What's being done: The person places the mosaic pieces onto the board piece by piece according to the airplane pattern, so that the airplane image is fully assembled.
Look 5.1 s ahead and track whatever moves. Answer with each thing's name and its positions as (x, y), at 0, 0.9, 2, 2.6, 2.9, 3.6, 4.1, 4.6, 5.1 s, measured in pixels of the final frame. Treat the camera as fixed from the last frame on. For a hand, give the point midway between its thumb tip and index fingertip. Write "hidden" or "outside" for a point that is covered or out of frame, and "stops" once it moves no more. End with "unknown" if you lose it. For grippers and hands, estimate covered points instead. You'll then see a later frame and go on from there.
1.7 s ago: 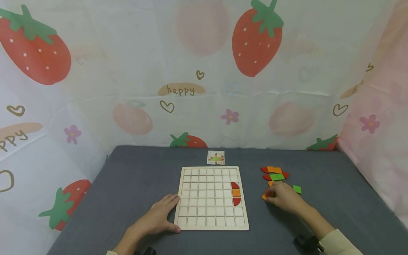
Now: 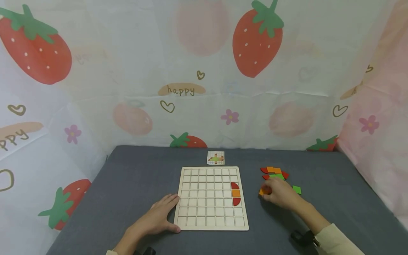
orange square tile: (261, 192) (251, 188) (234, 190) (228, 192) stops
right hand: (256, 189) (246, 186) (229, 187) (223, 190) (222, 190) (221, 190) (223, 189) (240, 176) (256, 175)

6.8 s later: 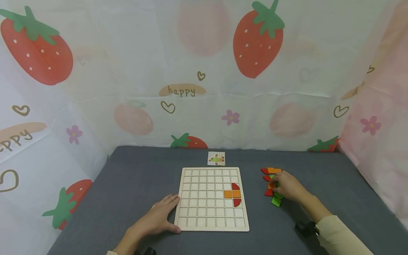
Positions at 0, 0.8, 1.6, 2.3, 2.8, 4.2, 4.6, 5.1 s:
orange square tile: (271, 186) (270, 185) (267, 182) (261, 182) (255, 181) (234, 193) (230, 196) (229, 200)
right hand: (263, 185) (263, 183) (259, 180) (255, 181) (249, 179) (229, 189) (226, 193) (224, 197)

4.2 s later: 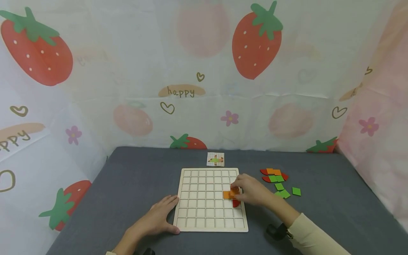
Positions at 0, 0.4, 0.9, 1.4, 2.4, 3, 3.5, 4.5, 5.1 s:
orange square tile: (233, 193) (229, 196) (228, 201) stops
right hand: (228, 190) (225, 194) (223, 197) (223, 198) (231, 193) (259, 182) (279, 180) (286, 188) (285, 187)

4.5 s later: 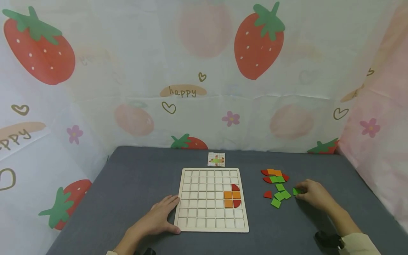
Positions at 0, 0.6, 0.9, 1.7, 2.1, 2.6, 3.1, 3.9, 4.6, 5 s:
green square tile: (296, 192) (295, 191) (290, 188) (273, 182) (263, 180) (255, 179) (246, 179) (229, 187) (221, 191) (219, 193)
right hand: (287, 188) (286, 188) (282, 186) (265, 179) (257, 178) (249, 176) (239, 177) (224, 184) (216, 188) (214, 190)

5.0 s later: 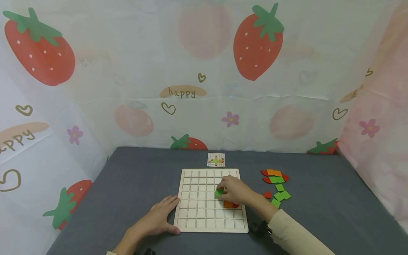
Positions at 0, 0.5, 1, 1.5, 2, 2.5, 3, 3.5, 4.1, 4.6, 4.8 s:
right hand: (214, 190) (213, 191) (214, 192) (214, 192) (215, 191) (231, 182) (254, 180) (270, 185) (276, 190) (278, 191) (279, 190)

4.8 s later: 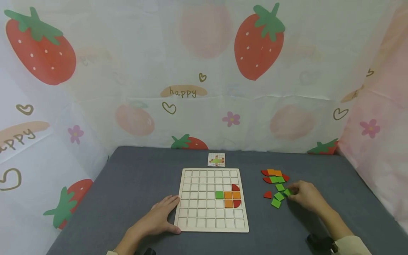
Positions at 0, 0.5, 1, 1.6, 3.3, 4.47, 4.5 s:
green square tile: (287, 193) (279, 189) (266, 187) (247, 189) (219, 202) stops
right hand: (280, 190) (272, 186) (259, 184) (242, 186) (216, 199) stops

